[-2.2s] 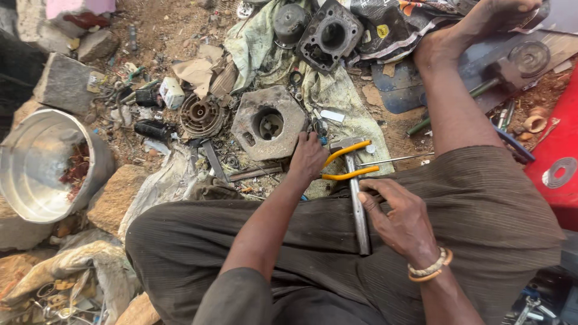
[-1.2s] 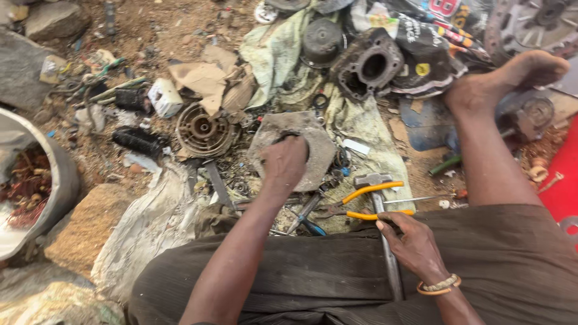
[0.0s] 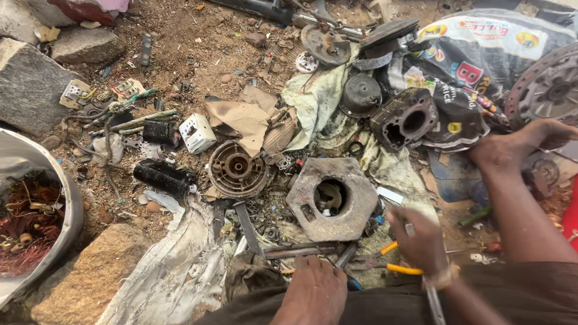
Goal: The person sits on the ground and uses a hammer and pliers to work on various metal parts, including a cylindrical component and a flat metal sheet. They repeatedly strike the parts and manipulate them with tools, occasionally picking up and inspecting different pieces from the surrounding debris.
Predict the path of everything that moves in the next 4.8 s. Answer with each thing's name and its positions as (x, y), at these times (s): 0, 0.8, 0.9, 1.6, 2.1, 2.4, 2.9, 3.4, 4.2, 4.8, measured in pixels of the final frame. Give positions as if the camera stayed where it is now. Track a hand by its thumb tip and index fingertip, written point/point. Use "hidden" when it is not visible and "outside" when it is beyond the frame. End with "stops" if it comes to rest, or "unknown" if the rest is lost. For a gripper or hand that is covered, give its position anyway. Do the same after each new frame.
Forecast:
curved gray metal casing fragment: (373, 61) (393, 50) (392, 50) (405, 70) (420, 188) (393, 220) (343, 224) hidden hidden hidden
left hand: (333, 294)/(327, 277) (344, 298)/(338, 286) (345, 298)/(339, 285) (343, 300)/(341, 278) (360, 239)/(346, 200) (383, 241)/(366, 171) (372, 220)/(367, 186) (403, 269)/(411, 255) (348, 226)/(350, 201) (299, 198)/(292, 175)
right hand: (389, 215)/(392, 205) (368, 76)/(375, 72) (373, 72)/(376, 69) (426, 82)/(437, 75) (459, 179)/(467, 168) (452, 201)/(442, 189) (408, 217)/(409, 204) outside (538, 96)/outside outside

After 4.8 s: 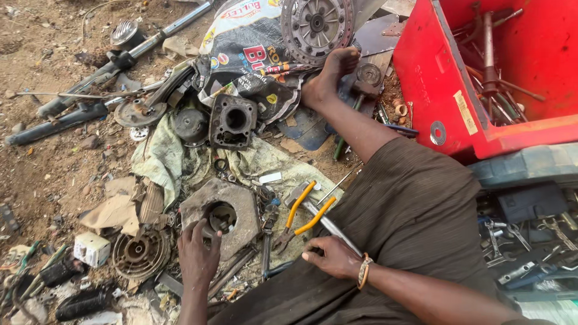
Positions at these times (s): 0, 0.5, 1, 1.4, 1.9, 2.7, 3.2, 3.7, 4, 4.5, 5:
wheel hub with perforated flange: (317, 23) (317, 23) (317, 23) (312, 30) (327, 24) hidden hidden (85, 190) stops
left hand: (218, 235)/(201, 221) (225, 233)/(207, 216) (234, 241)/(206, 220) (249, 270)/(220, 236) (251, 265)/(223, 232) (254, 255)/(229, 225) (262, 249)/(236, 219) (252, 236)/(237, 210) (253, 234)/(233, 206) (235, 220)/(230, 203) (226, 224)/(213, 223)
right hand: (373, 54)/(363, 31) (365, 69)/(362, 34) (314, 76)/(320, 54) (287, 36)/(270, 15) (318, 61)/(317, 47) (297, 102)/(294, 89) (299, 104)/(294, 91) (253, 150)/(243, 140) (324, 237)/(320, 231) (353, 267)/(349, 256) (351, 306)/(348, 295)

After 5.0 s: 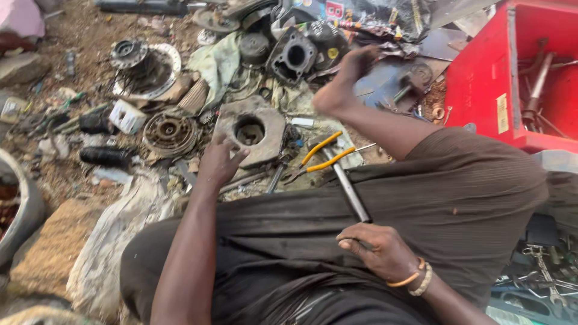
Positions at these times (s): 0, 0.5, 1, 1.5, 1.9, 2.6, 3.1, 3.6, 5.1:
flat blue metal fan blade: (393, 81) (393, 81) (393, 81) (393, 81) (414, 68) (327, 66) (219, 121) (201, 119) hidden
left hand: (248, 152)/(236, 149) (243, 156)/(235, 150) (229, 162)/(219, 159) (225, 162)/(218, 157) (232, 147)/(223, 142) (249, 138)/(258, 139) (225, 153)/(229, 152) (223, 161)/(224, 164) (209, 122)/(202, 116)
right hand: (342, 246)/(342, 238) (376, 137)/(373, 120) (381, 131)/(395, 128) (367, 130)/(379, 109) (392, 103)/(395, 103) (427, 108)/(432, 91) (311, 171)/(310, 157) (305, 170)/(311, 152) (337, 164)/(342, 150)

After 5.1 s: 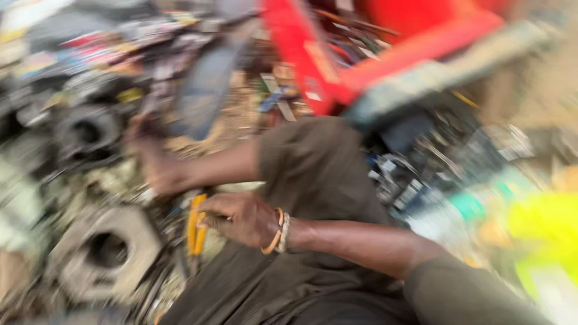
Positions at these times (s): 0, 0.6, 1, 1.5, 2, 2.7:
clear plastic water bottle: (456, 212) (448, 216) (397, 224) (323, 235) (235, 249) outside
green bottle cap: hidden hidden hidden hidden (221, 234) outside
left hand: (57, 263)/(44, 263) (180, 184)/(167, 181) outside outside/(49, 318) outside outside
right hand: (206, 226)/(201, 207) (455, 210)/(488, 197) (180, 163)/(175, 126) (134, 188)/(114, 146) (117, 192)/(95, 146) (265, 302)/(226, 271)

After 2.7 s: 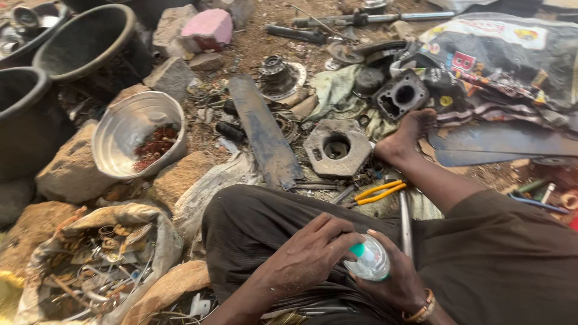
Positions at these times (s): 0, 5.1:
clear plastic water bottle: (368, 259) (440, 224)
green bottle cap: (358, 249) (314, 206)
left hand: (348, 261)/(359, 239) (320, 226)/(323, 187)
right hand: (357, 280)/(375, 233) (444, 231)/(498, 172)

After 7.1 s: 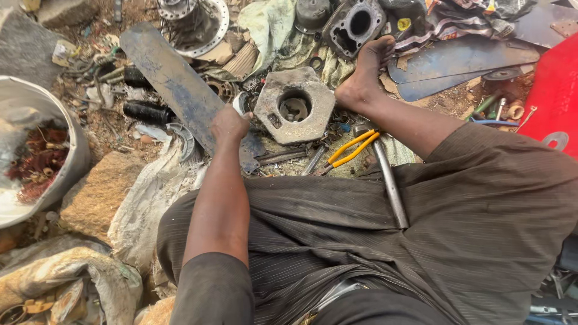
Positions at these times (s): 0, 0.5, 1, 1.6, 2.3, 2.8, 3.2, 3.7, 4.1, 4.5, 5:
curved metal brake shoe: (240, 103) (239, 83) (320, 114) (329, 106) (335, 124) (295, 129) (290, 128) (290, 128) (298, 127) (305, 127) (312, 126)
steel chisel rod: (280, 157) (280, 157) (280, 157) (280, 157) (280, 157) (280, 157) (287, 158) (296, 158) (319, 108) (352, 107) (351, 107)
left hand: (252, 114)/(234, 112) (250, 99)/(245, 96) (318, 128)/(313, 109) (319, 150)/(319, 108) (318, 116)/(321, 132) (279, 136)/(281, 126) (283, 161)/(282, 163) (281, 157)/(280, 160) (324, 128)/(308, 123) (296, 123)/(293, 117) (294, 122)/(294, 120)
right hand: (396, 36)/(388, 36) (374, 33)/(377, 28) (341, 132)/(340, 117) (355, 129)/(363, 114) (356, 127)/(362, 110) (333, 146)/(330, 128) (326, 164)/(324, 154) (349, 158)/(349, 149) (323, 150)/(330, 122) (346, 111)/(346, 108) (346, 111)/(352, 97)

